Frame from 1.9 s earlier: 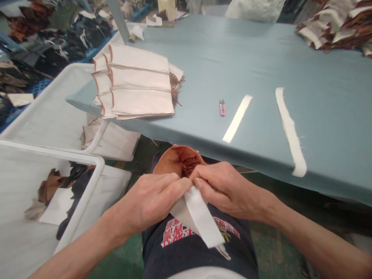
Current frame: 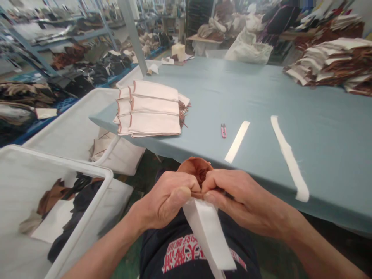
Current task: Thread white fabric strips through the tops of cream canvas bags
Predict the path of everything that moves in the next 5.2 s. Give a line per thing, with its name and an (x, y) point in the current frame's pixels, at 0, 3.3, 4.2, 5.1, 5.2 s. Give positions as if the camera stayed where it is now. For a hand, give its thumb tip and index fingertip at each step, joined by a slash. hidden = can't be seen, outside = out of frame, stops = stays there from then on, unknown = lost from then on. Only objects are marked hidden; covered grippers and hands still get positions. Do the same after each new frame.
cream canvas bag with brown lining: hidden (158, 129) (165, 126) (159, 181) (158, 194)
cream canvas bag with brown lining: (155, 107) (159, 113) (170, 115) (166, 118) (165, 114)
left hand: (190, 191)/(187, 206) (160, 121)/(160, 127) (158, 112)/(158, 109) (151, 105)/(149, 101) (152, 103)/(150, 99)
right hand: (208, 190)/(212, 203) (191, 139)/(202, 121) (177, 136)/(169, 135) unknown

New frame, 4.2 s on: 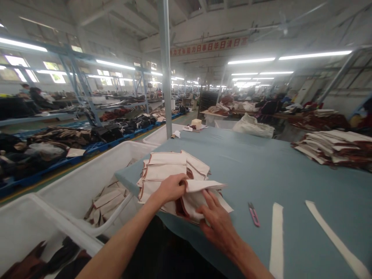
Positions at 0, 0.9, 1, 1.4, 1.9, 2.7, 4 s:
cream canvas bag with brown lining: (198, 206) outside outside outside outside outside outside
left hand: (187, 184)/(187, 179) (180, 173)/(178, 168) (182, 173)/(180, 167) outside outside outside outside

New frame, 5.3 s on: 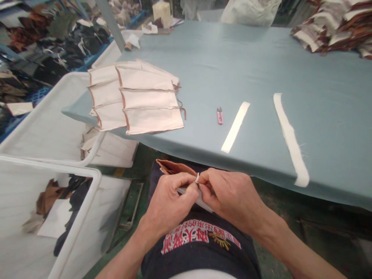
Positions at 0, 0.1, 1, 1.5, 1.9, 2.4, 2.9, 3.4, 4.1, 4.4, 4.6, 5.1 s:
cream canvas bag with brown lining: (198, 194) (199, 198) (200, 196) (194, 180) (189, 187) (197, 198) (195, 182) (199, 193) (212, 189) (213, 187) stops
left hand: (192, 186)/(202, 196) (193, 186)/(201, 195) (192, 182)/(197, 191) (193, 171)/(196, 184) (190, 171)/(189, 185) (197, 181)/(193, 194) (194, 176)/(198, 192) (200, 175)/(196, 192) (215, 158)/(211, 166) (218, 155)/(214, 162) (216, 154)/(212, 162) (226, 151)/(228, 143)
right hand: (206, 179)/(203, 187) (204, 182)/(201, 186) (198, 181)/(199, 178) (195, 176)/(197, 175) (197, 181)/(195, 175) (199, 186)/(206, 194) (201, 180)/(204, 188) (207, 189)/(208, 197) (221, 152)/(224, 143) (226, 148)/(226, 147) (228, 143)/(227, 147) (234, 138)/(232, 146)

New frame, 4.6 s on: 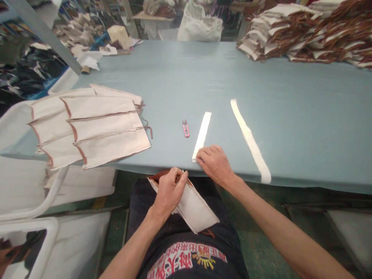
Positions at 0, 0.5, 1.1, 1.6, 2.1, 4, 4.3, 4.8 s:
white fabric strip: (202, 136) (202, 135) (202, 135) (202, 135) (202, 135) (229, 50) (209, 90) (152, 184)
left hand: (185, 173)/(183, 181) (196, 166)/(198, 157) (192, 161)/(197, 160) (194, 163)/(197, 158) (194, 166)/(194, 158) (194, 169)/(195, 161) (192, 167)/(194, 162) (138, 193)/(146, 207)
right hand: (197, 157)/(197, 162) (201, 151)/(202, 159) (201, 159)/(199, 156) (204, 152)/(204, 160) (202, 154)/(203, 160) (232, 46)/(225, 55) (210, 84)/(209, 97) (140, 193)/(148, 209)

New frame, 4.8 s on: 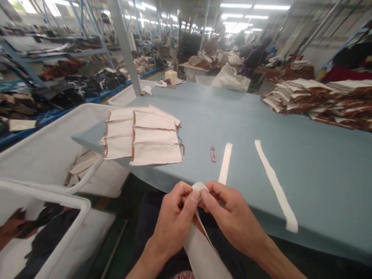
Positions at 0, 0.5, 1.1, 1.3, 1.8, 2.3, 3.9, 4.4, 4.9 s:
white fabric strip: (199, 188) (191, 208) (200, 208) (200, 207) (203, 207) (235, 165) (216, 134) (218, 131) (227, 108)
white fabric strip: hidden hidden hidden hidden (192, 196) (203, 173) (196, 155) (194, 157) (191, 158)
left hand: (198, 189)/(196, 204) (181, 207)/(184, 226) (197, 206)/(197, 220) (197, 203)/(198, 217) (208, 217)/(203, 224) (190, 174)/(183, 188) (181, 167)/(179, 172) (179, 170)/(178, 176) (182, 169)/(172, 168)
right hand: (201, 189)/(200, 205) (198, 208)/(190, 228) (203, 210)/(195, 220) (205, 213)/(195, 221) (201, 206)/(206, 218) (247, 158)/(249, 169) (224, 116)/(224, 119) (224, 117)/(224, 119) (232, 105)/(234, 106)

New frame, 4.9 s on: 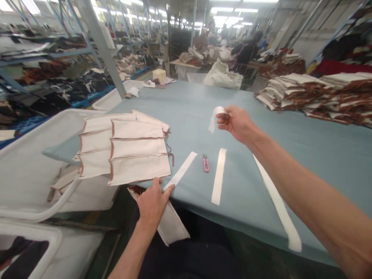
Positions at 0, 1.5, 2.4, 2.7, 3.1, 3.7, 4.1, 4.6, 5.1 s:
cream canvas bag with brown lining: (169, 221) (169, 221) (169, 221) outside outside outside (198, 266) (194, 267) (191, 265)
white fabric strip: (217, 115) (208, 278) (198, 274) (189, 274) (190, 273) (222, 274) outside outside outside
left hand: (170, 186)/(160, 184) (193, 263)/(205, 257) outside outside outside outside outside outside outside
right hand: (222, 111)/(224, 113) outside (200, 259)/(192, 267) (200, 251)/(200, 267) (209, 254)/(206, 264) (222, 261)/(220, 278) outside outside outside

